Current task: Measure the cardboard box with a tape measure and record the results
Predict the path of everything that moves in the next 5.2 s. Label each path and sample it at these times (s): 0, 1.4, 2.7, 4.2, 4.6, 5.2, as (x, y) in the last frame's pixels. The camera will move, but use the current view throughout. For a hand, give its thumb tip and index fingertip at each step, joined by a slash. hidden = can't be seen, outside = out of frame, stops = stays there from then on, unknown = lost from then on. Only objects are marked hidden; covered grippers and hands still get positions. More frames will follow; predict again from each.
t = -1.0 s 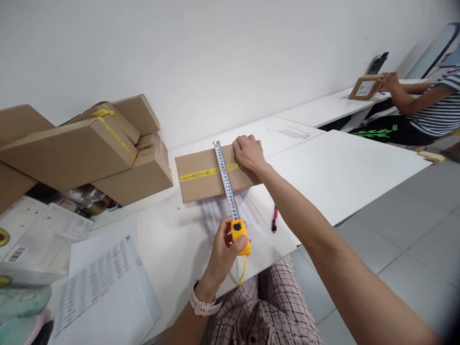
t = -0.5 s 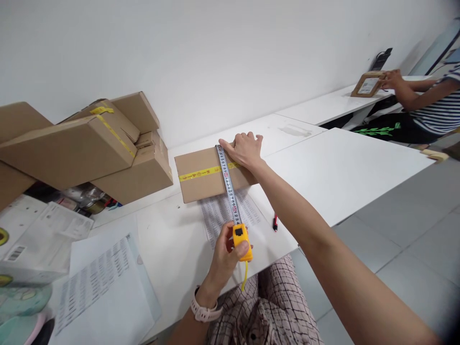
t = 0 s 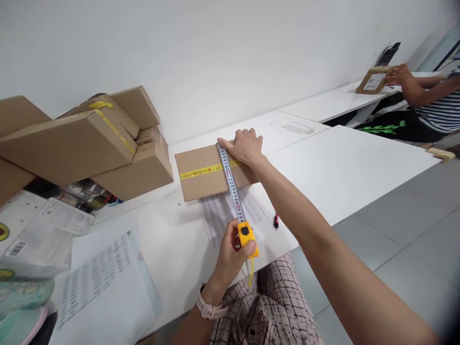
yellow tape measure: (247, 239) (245, 241) (243, 265) (198, 181) stops
red and black pen: (276, 221) (276, 221) (276, 221) (296, 207) (256, 243) (235, 238)
left hand: (253, 240)/(243, 224) (250, 244)/(241, 225) (249, 282)/(244, 249) (233, 263)/(230, 241) (235, 279)/(234, 254) (238, 283)/(235, 255)
right hand: (218, 138)/(234, 142) (220, 138)/(234, 142) (283, 183)/(271, 186) (300, 210)/(299, 203) (248, 226)/(246, 234) (221, 239)/(230, 241)

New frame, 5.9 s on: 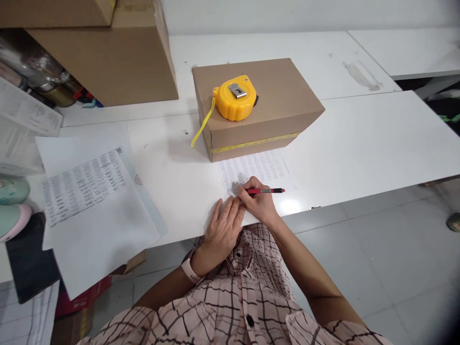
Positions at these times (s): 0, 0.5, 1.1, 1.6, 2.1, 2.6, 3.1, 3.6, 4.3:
yellow tape measure: (236, 98) (236, 98) (236, 98) (236, 98) (236, 98) (236, 98) (236, 98) (235, 97) (195, 93)
red and black pen: (261, 191) (263, 190) (265, 189) (265, 189) (267, 190) (269, 189) (371, 196) hidden hidden
left hand: (239, 223)/(244, 203) (240, 224)/(243, 203) (240, 223)/(244, 203) (241, 224)/(244, 203) (240, 224)/(244, 203) (240, 224)/(244, 203) (242, 220)/(243, 208) (249, 117)/(228, 73) (192, 63)/(184, 68)
right hand: (239, 187)/(246, 194) (240, 187)/(248, 194) (241, 186)/(249, 193) (241, 187)/(249, 193) (242, 186)/(250, 193) (242, 186)/(251, 194) (306, 167)/(301, 159) (321, 165)/(315, 152) (346, 41)/(353, 47)

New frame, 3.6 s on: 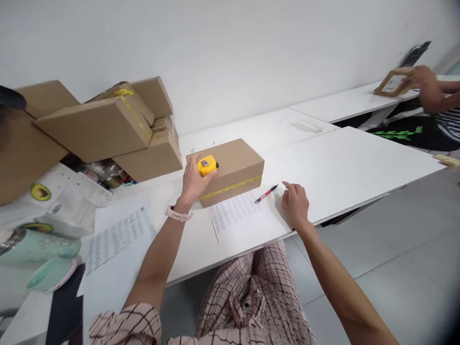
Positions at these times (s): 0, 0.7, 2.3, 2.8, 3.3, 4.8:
yellow tape measure: (207, 166) (184, 170) (232, 205) (242, 199) (248, 198) (230, 212)
cardboard box with yellow tape: (229, 172) (229, 172) (229, 172) (229, 172) (229, 172) (216, 160)
left hand: (216, 174)/(202, 157) (179, 162)/(180, 161) (231, 194)/(238, 196) (241, 184)/(245, 191) (249, 185)/(250, 190) (236, 207)/(230, 201)
right hand: (287, 193)/(281, 185) (249, 136)/(252, 137) (228, 128)/(224, 134) (218, 140)/(217, 149) unknown

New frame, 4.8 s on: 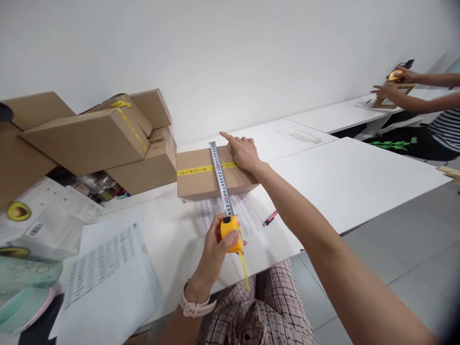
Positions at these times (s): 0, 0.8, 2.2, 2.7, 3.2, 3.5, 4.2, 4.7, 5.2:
yellow tape measure: (231, 233) (224, 241) (223, 271) (234, 296) (198, 226) (208, 187) (216, 180) stops
cardboard box with yellow tape: (216, 172) (216, 171) (220, 190) (231, 178) stops
red and black pen: (271, 218) (271, 218) (271, 218) (271, 218) (271, 218) (271, 218) (271, 218) (277, 214) (236, 242)
printed paper record sheet: (241, 217) (241, 217) (241, 217) (241, 217) (230, 242) (233, 242) (245, 240) (250, 237) (250, 237)
left hand: (238, 228)/(231, 219) (231, 243)/(226, 225) (231, 289)/(226, 252) (246, 323)/(238, 267) (213, 242)/(195, 213) (217, 198)/(217, 184) (223, 200)/(217, 178) (232, 285)/(235, 270) (235, 283)/(241, 266)
right hand: (237, 150)/(222, 133) (228, 149)/(214, 145) (229, 199)/(228, 179) (282, 178)/(263, 179) (235, 248)/(230, 234) (239, 248)/(234, 236) (265, 252)/(256, 245) (283, 213)/(277, 208) (252, 242)/(246, 250)

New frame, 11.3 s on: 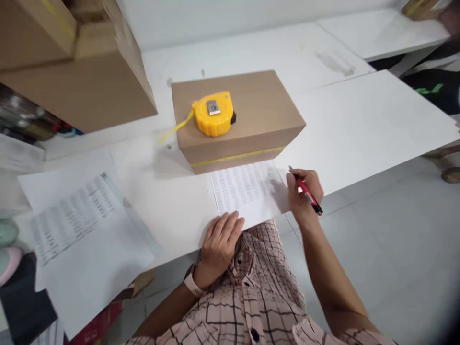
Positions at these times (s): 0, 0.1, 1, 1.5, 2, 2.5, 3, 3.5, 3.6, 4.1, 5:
yellow tape measure: (213, 114) (213, 114) (249, 95) (138, 100) (135, 111) (148, 110) (147, 110) (147, 112) (146, 112) (146, 114) (265, 198)
red and black pen: (306, 191) (306, 173) stops
left hand: (236, 229)/(243, 219) (237, 231)/(244, 221) (258, 52)/(240, 71) (120, 62)/(130, 79) (124, 88)/(131, 98) (138, 85)/(147, 99) (139, 88)/(148, 101) (137, 89)/(147, 103) (135, 89)/(147, 103) (135, 91)/(147, 104) (277, 185)/(269, 176)
right hand: (288, 175)/(288, 173) (300, 166)/(296, 160) (311, 87)/(291, 95) (296, 54)/(306, 64) (279, 84)/(277, 100) (280, 88)/(278, 105) (282, 87)/(280, 107) (279, 88)/(278, 109) (279, 89)/(278, 110) (279, 89)/(278, 110) (225, 64)/(227, 82)

